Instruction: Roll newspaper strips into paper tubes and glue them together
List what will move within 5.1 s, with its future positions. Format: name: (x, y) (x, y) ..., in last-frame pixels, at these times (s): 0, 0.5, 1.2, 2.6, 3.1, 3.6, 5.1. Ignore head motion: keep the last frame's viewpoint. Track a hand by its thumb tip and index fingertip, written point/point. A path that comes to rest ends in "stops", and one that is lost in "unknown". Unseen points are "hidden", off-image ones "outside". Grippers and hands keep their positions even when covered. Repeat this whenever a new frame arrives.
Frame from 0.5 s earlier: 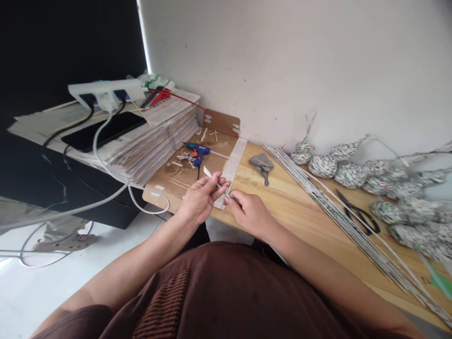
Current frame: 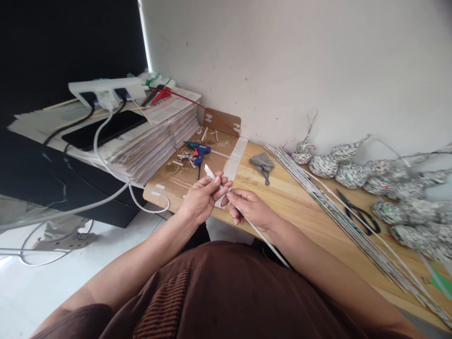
white rolled paper tube: (240, 212) (225, 193) (240, 215) (237, 206) (232, 201) (229, 198) (226, 198)
left hand: (219, 180)/(221, 176) (216, 178)/(217, 174) (215, 175)/(214, 175) (199, 166)/(206, 168) (189, 162)/(198, 163) (182, 160)/(191, 161) (180, 160)/(190, 161)
right hand: (228, 193)/(224, 204) (227, 199)/(227, 204) (228, 201)/(225, 212) (245, 205)/(240, 225) (251, 214)/(241, 228) (252, 223)/(252, 227) (244, 216)/(246, 223)

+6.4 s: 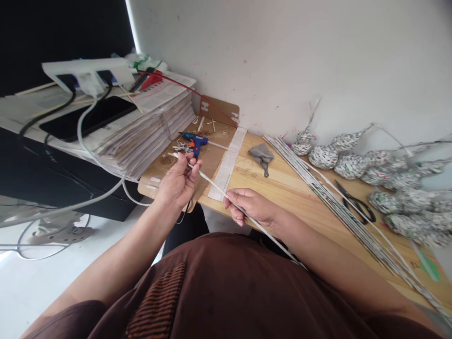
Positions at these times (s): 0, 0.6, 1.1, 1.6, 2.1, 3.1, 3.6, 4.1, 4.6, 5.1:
white rolled paper tube: (231, 201) (233, 203) (242, 215) (226, 191) (227, 195) (225, 189) (224, 184) (225, 188) stops
left hand: (182, 155)/(190, 156) (186, 156)/(195, 157) (192, 158)/(200, 159) (176, 149)/(186, 151) (178, 149)/(188, 151) (168, 149)/(178, 150) (163, 148)/(174, 148) (165, 147)/(175, 148) (168, 150)/(178, 150) (169, 150)/(179, 149)
right hand: (225, 192)/(225, 208) (221, 187)/(224, 203) (210, 182)/(209, 196) (235, 193)/(233, 208) (240, 201)/(236, 218) (262, 215)/(262, 223) (270, 214)/(270, 224) (269, 209)/(259, 224) (259, 215)/(259, 222) (253, 214)/(254, 219)

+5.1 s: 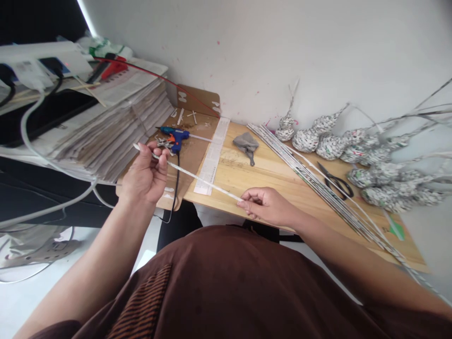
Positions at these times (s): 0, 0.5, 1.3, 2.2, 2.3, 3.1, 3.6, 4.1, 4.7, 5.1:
white rolled paper tube: (208, 184) (205, 177) (211, 182) (218, 191) (217, 190) (217, 194) (216, 190) (216, 193) (216, 189) (214, 187)
left hand: (142, 146)/(154, 144) (135, 144)/(148, 144) (139, 147)/(153, 145) (165, 152)/(175, 152) (167, 153)/(177, 152) (187, 162)/(189, 156) stops
right hand: (239, 204)/(242, 209) (257, 205)/(260, 205) (264, 205)/(260, 217) (233, 200)/(232, 212) (230, 199)/(231, 210) (221, 192)/(222, 211) (218, 196)/(221, 204) (220, 191)/(220, 208) (218, 190)/(218, 203) (214, 190)/(217, 200)

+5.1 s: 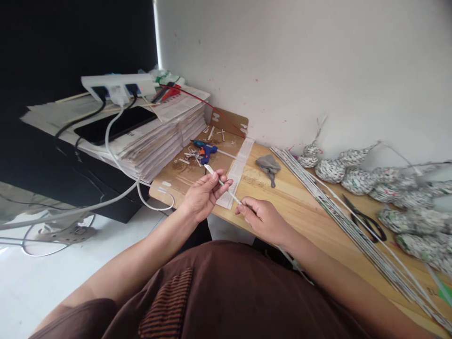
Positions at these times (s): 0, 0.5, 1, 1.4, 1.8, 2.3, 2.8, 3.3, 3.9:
white rolled paper tube: (239, 202) (241, 213) (231, 204) (230, 204) (226, 196) (242, 215) (227, 198) (242, 215) (240, 209)
right hand: (240, 206)/(240, 215) (238, 203)/(237, 220) (232, 205)/(232, 215) (229, 196)/(229, 211) (226, 202)/(230, 210) (229, 195)/(228, 211) (223, 200)/(225, 209) (228, 194)/(226, 208) (242, 208)/(245, 222)

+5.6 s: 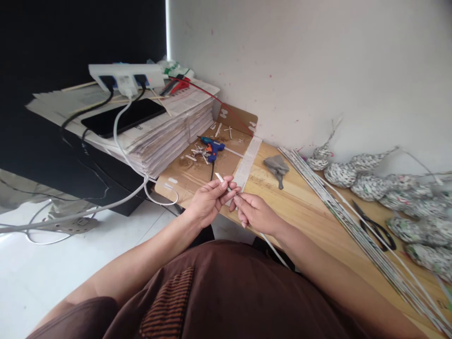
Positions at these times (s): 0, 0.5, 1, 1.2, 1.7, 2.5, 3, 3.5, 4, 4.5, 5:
white rolled paper tube: (237, 198) (251, 221) (247, 221) (244, 220) (240, 218) (220, 212) (220, 211) (220, 204) (226, 208) stops
blue hot glue gun: (215, 147) (215, 147) (215, 147) (215, 147) (215, 147) (214, 146) (211, 130) (237, 152) (240, 173) (244, 176) (243, 176)
left hand: (227, 184)/(231, 178) (228, 186)/(231, 179) (228, 186)/(231, 180) (227, 188)/(229, 181) (220, 184)/(220, 182) (194, 180)/(195, 179) (194, 178)/(194, 175) (198, 171)/(200, 166) (205, 169)/(209, 165) (208, 172)/(212, 168) (208, 172)/(212, 168)
right hand: (234, 197)/(233, 209) (236, 195)/(232, 210) (219, 182)/(226, 183) (221, 180)/(225, 184) (219, 177)/(222, 180) (209, 153)/(216, 157) (212, 140)/(214, 140) (229, 165)/(226, 166) (233, 190)/(230, 187) (236, 193)/(235, 197) (236, 193)/(234, 196)

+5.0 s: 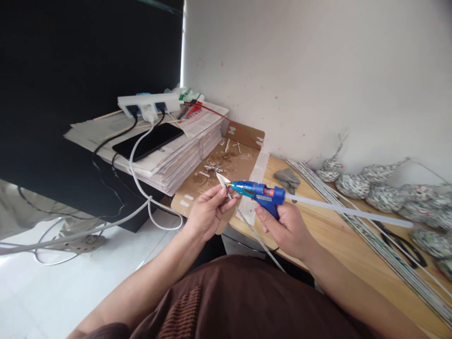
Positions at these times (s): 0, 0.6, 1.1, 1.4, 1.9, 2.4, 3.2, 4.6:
white rolled paper tube: (250, 226) (249, 226) (247, 227) (247, 227) (246, 227) (245, 229) (241, 225) (277, 235)
blue hot glue gun: (263, 194) (258, 197) (253, 200) (252, 200) (253, 200) (257, 173) (228, 162) (242, 167)
left hand: (226, 190)/(230, 186) (225, 190)/(229, 187) (223, 190)/(227, 187) (223, 190)/(226, 187) (222, 191)/(225, 189) (220, 192)/(221, 190) (216, 189)/(217, 187) (247, 197)/(248, 194)
right hand: (257, 211)/(254, 214) (254, 212)/(251, 206) (251, 214)/(255, 213) (251, 214)/(252, 209) (251, 212)/(255, 211) (256, 180)/(248, 188) (233, 159)/(233, 174) (263, 214)/(261, 230)

